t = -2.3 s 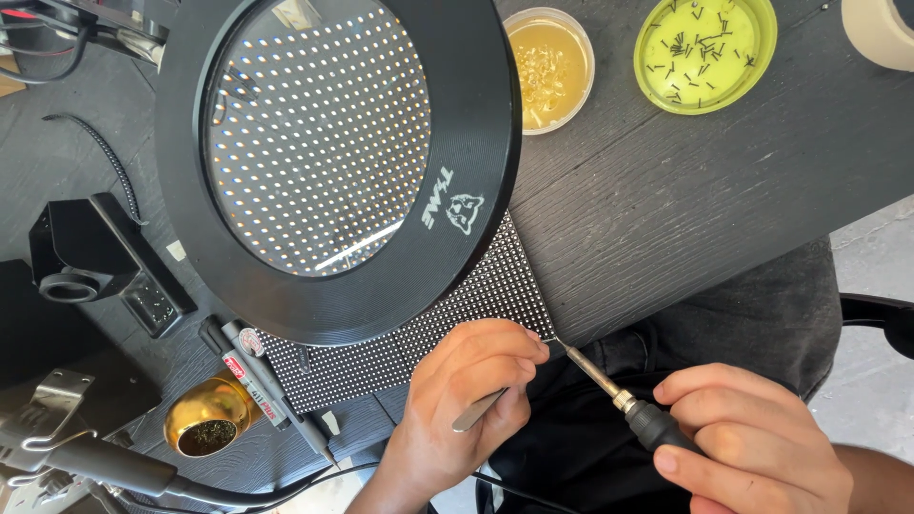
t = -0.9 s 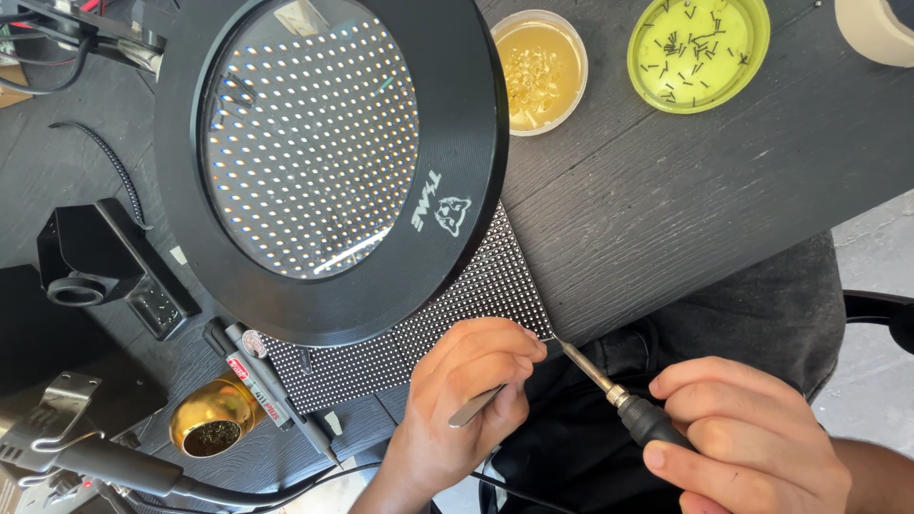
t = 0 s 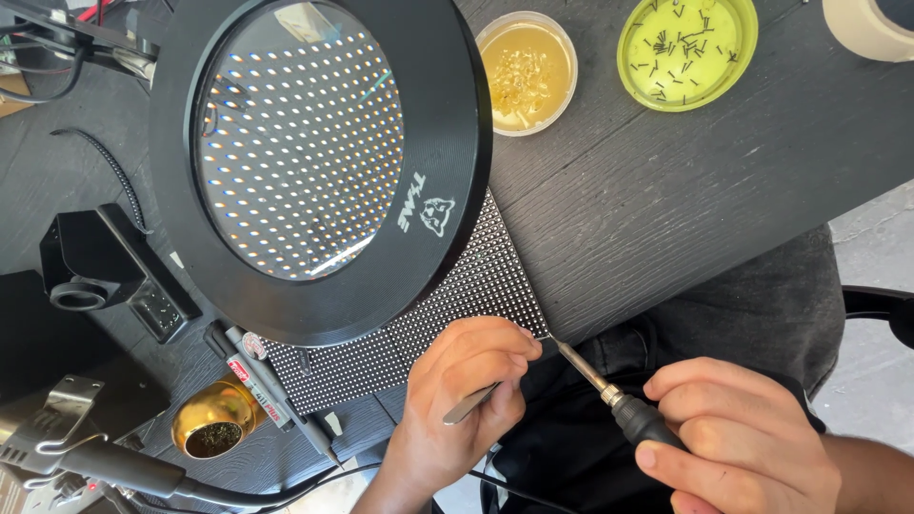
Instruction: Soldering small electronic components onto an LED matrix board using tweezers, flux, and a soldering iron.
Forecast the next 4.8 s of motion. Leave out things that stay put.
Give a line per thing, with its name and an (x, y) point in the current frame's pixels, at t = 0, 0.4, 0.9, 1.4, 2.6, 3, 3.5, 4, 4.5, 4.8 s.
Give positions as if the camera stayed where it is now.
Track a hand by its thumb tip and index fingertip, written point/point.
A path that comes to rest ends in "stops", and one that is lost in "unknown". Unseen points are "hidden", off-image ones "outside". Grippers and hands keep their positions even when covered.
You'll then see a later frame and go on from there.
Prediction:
black-handled soldering iron: (637, 418) (638, 418) (666, 393) (675, 389) (666, 390) (661, 396) (658, 399) (656, 405) stops
silver tweezers: (487, 390) (488, 388) (486, 381) (495, 382) (504, 380) (502, 381) (503, 381) (503, 382) (507, 390) (510, 391)
left hand: (515, 369)/(519, 367) (514, 367)/(520, 368) (511, 356)/(518, 362) (520, 361)/(526, 363) (529, 361)/(533, 362) (530, 364)/(531, 361) (530, 364)/(531, 362) (530, 365)/(530, 362) (532, 378)/(537, 367) (533, 380)/(539, 369)
right hand: (679, 499)/(651, 455) (687, 502)/(654, 454) (763, 447)/(700, 417) (773, 448)/(706, 417) (751, 445)/(690, 425) (747, 466)/(691, 429) (741, 478)/(682, 438) (730, 486)/(680, 443) (711, 488)/(673, 448) (710, 493)/(670, 448)

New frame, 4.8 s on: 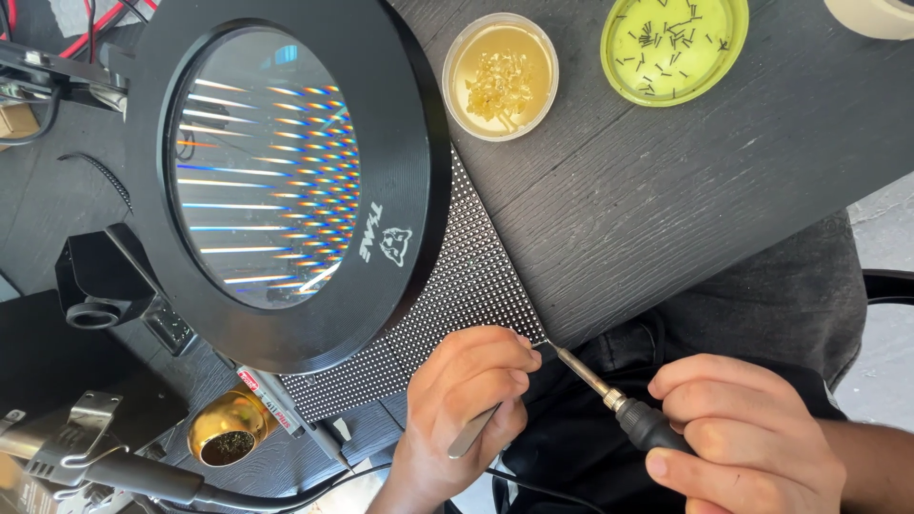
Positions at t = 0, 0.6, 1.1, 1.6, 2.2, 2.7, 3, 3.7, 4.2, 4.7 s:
black-handled soldering iron: (641, 423) (641, 422) (638, 421) (640, 425) (639, 426) (640, 428) (641, 430) (642, 429) (656, 437) (696, 436)
silver tweezers: (490, 408) (488, 409) (488, 410) (488, 409) (487, 410) (489, 410) (489, 411) (491, 412) (492, 414) (470, 415)
right hand: (698, 512)/(660, 461) (698, 510)/(661, 458) (693, 509)/(656, 458) (687, 507)/(658, 462) (687, 510)/(657, 463) (683, 511)/(657, 464) (687, 512)/(658, 466) outside/(660, 468) (684, 498)/(683, 477) (721, 483)/(724, 477)

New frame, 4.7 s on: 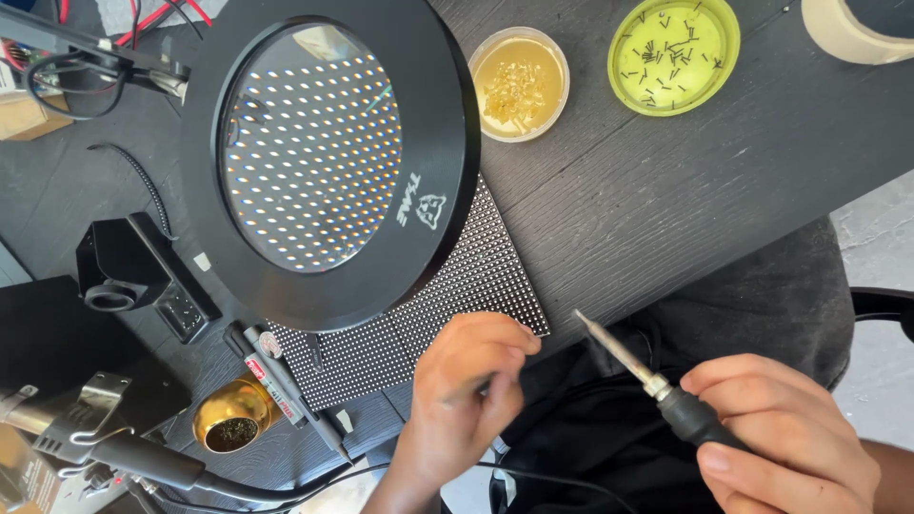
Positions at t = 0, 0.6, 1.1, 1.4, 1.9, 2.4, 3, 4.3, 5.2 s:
black-handled soldering iron: (685, 414) (623, 466) outside outside outside (492, 507) (497, 462) (485, 441) (493, 443)
silver tweezers: (477, 385) outside hidden hidden hidden (636, 365) (629, 352) (585, 356) (588, 357)
left hand: (508, 358)/(517, 364) (590, 513)/outside outside outside outside outside (487, 479)/(512, 485) (480, 457)/(503, 465) (481, 464)/(518, 460)
right hand: (709, 456)/(711, 451) (644, 491)/(634, 497) outside outside outside (584, 380)/(566, 368) (560, 361)/(591, 362) (532, 368)/(527, 347) (536, 367)/(527, 346)

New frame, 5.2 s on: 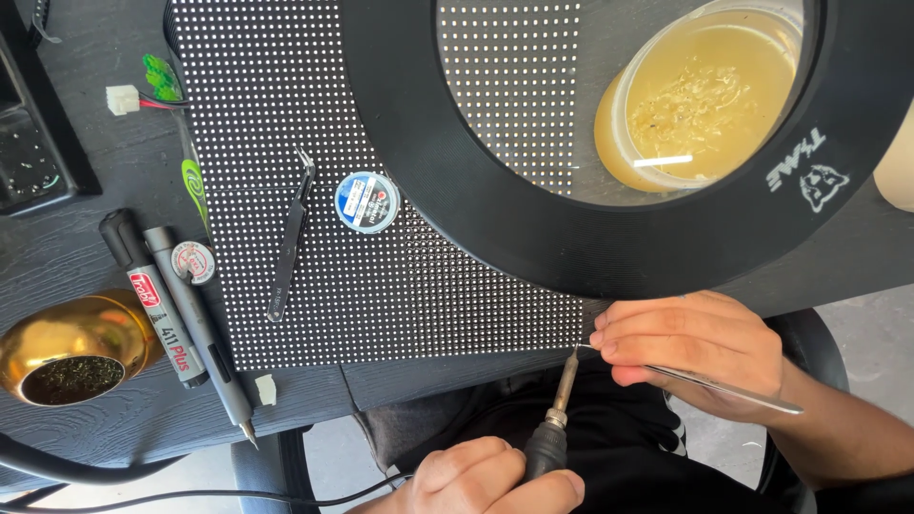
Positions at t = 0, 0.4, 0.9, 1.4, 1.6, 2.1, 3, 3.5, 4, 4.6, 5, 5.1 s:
black-handled soldering iron: (546, 448) (545, 446) (547, 445) (546, 443) (545, 442) (547, 442) (543, 438) (545, 439) (546, 441) (501, 462) (454, 505) outside
left hand: (532, 472)/(574, 472) (532, 469)/(569, 473) (532, 459)/(570, 477) (537, 458)/(572, 478) (539, 468)/(567, 473) (540, 468)/(568, 481) (531, 506)/(564, 481) (533, 507)/(564, 479) (539, 474)/(569, 471) outside/(526, 499) outside outside
right hand: (610, 373)/(609, 349) (609, 372)/(610, 350) (610, 374)/(611, 352) (609, 375)/(608, 350) (610, 376)/(609, 351) (611, 376)/(610, 351) (611, 377)/(610, 353) (610, 376)/(609, 352) (612, 379)/(611, 354) (618, 379)/(613, 356) (712, 434)/(659, 400) (709, 471)/(662, 415)

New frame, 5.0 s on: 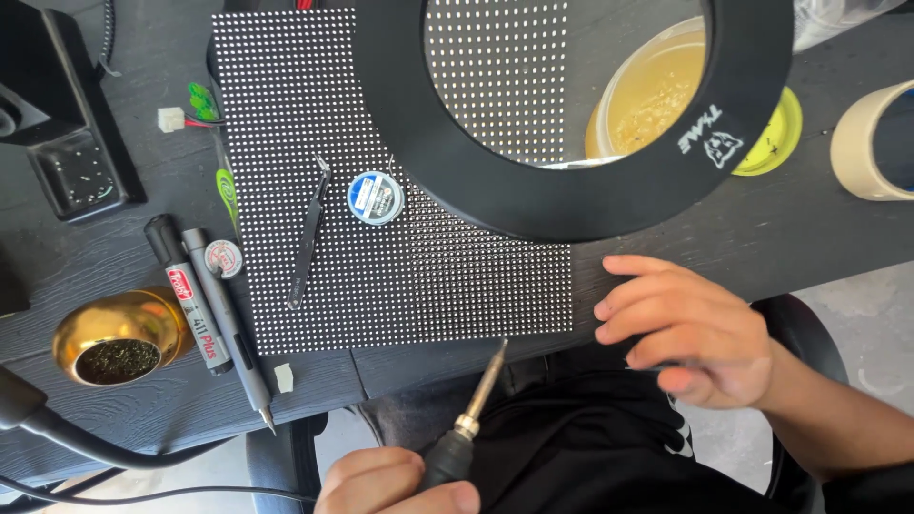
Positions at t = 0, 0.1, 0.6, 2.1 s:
black-handled soldering iron: (447, 458) (435, 474) outside outside
left hand: (449, 507)/(473, 503) outside outside outside
right hand: (675, 385)/(634, 367) (674, 418)/(637, 380) (606, 426)/(634, 404) (704, 233)/(705, 218)

